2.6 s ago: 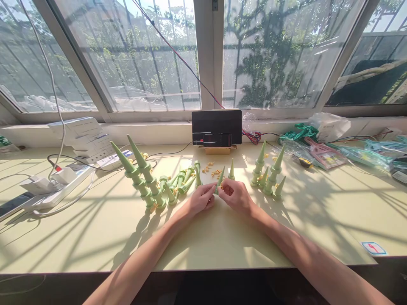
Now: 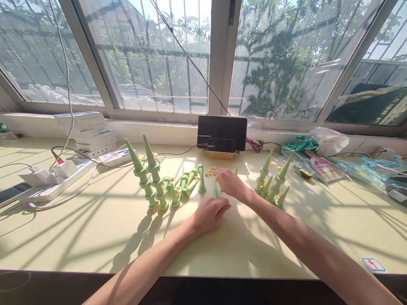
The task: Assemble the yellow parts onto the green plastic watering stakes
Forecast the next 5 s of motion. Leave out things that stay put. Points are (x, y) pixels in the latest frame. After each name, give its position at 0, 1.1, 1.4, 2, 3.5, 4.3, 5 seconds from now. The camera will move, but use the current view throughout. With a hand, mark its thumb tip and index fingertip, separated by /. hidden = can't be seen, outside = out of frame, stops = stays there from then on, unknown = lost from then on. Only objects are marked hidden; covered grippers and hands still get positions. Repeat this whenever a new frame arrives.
small yellow valve part: hidden hidden (219, 177) (219, 189) (223, 182) stops
left hand: (228, 204)/(222, 216) (227, 212)/(229, 217) (231, 211)/(228, 213) (218, 186)/(217, 189) (216, 184)/(214, 190) (216, 187)/(216, 191) (219, 191)/(215, 190)

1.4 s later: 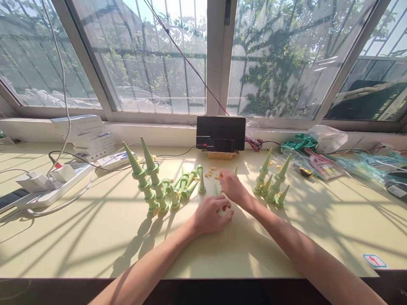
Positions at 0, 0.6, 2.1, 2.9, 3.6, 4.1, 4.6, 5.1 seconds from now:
small yellow valve part: (219, 178) (219, 190) (223, 183) stops
left hand: (231, 212)/(229, 214) (218, 186)/(217, 189) (216, 184)/(214, 191) (216, 187)/(216, 191) (219, 192)/(215, 191) (220, 193)/(219, 192) (216, 194)/(221, 193) (220, 194)/(222, 197)
right hand: (221, 177)/(220, 181) (219, 190)/(223, 191) (226, 183)/(224, 183) (226, 182)/(225, 184) (225, 182)/(225, 189) stops

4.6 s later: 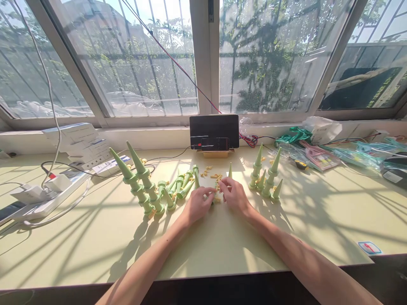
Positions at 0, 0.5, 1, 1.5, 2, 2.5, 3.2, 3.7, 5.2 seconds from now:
green plastic watering stake: (216, 191) (216, 193) (211, 190) (207, 180) stops
left hand: (212, 193)/(218, 192) (216, 193)/(218, 196) (217, 196)/(217, 189) (212, 188)/(213, 179) (212, 187)/(209, 173) (212, 187)/(205, 172) (212, 188)/(208, 174) (213, 188)/(209, 175) (213, 189)/(210, 176)

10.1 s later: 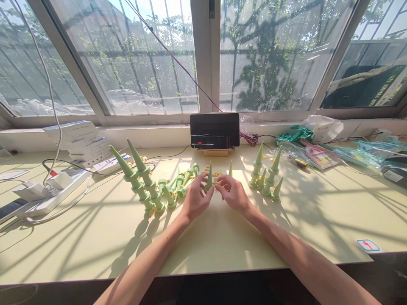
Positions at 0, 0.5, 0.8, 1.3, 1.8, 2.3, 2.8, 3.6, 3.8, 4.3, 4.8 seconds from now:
left hand: (213, 187)/(211, 175) (214, 188)/(211, 176) (214, 187)/(211, 175) (214, 188)/(212, 175) (214, 188)/(212, 176) (214, 188)/(212, 176) (214, 187)/(212, 176) (215, 188)/(212, 176) (216, 188)/(213, 177) (217, 185)/(215, 179) (218, 188)/(220, 187)
right hand: (215, 184)/(216, 183) (216, 180)/(218, 191) (215, 184)/(217, 185) (216, 182)/(219, 189) (217, 179)/(220, 192) (216, 182)/(219, 190) (217, 180)/(220, 192) (217, 182)/(221, 191) (217, 180)/(220, 192) stops

